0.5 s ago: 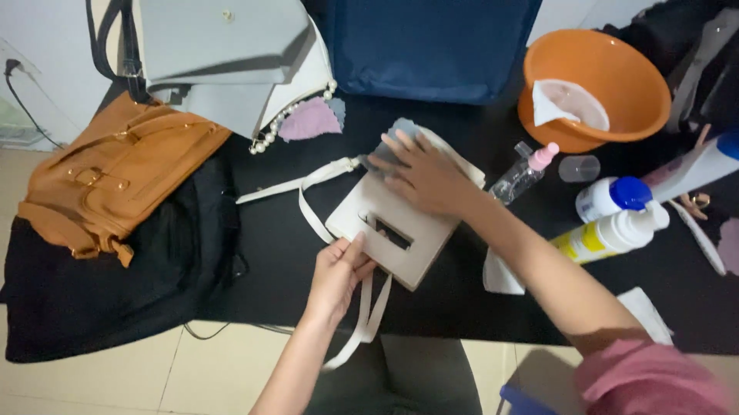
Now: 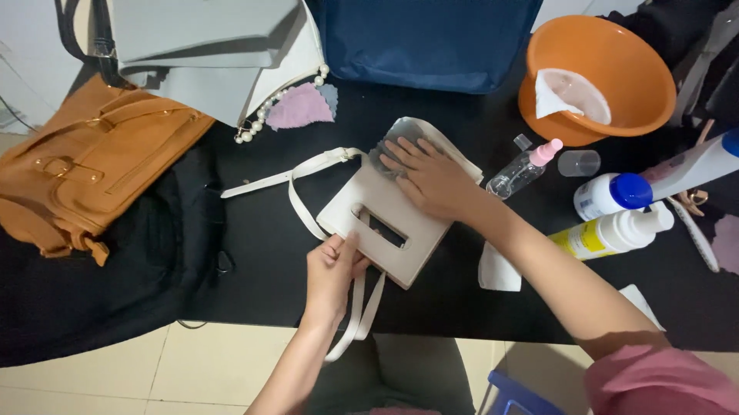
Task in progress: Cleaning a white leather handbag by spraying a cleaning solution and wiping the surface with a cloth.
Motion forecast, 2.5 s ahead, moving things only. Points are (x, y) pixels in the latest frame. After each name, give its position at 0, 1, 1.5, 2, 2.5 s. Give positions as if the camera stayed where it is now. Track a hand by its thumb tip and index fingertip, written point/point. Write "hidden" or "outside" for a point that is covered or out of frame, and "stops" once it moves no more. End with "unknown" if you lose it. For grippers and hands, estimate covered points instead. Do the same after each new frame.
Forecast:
gray-blue cleaning cloth: (397, 144) (445, 196) (436, 180) (381, 143) (337, 213)
right hand: (398, 179)/(381, 160) (454, 227)/(437, 205) (430, 218)/(422, 190) (373, 182)/(364, 161) (345, 225)/(330, 213)

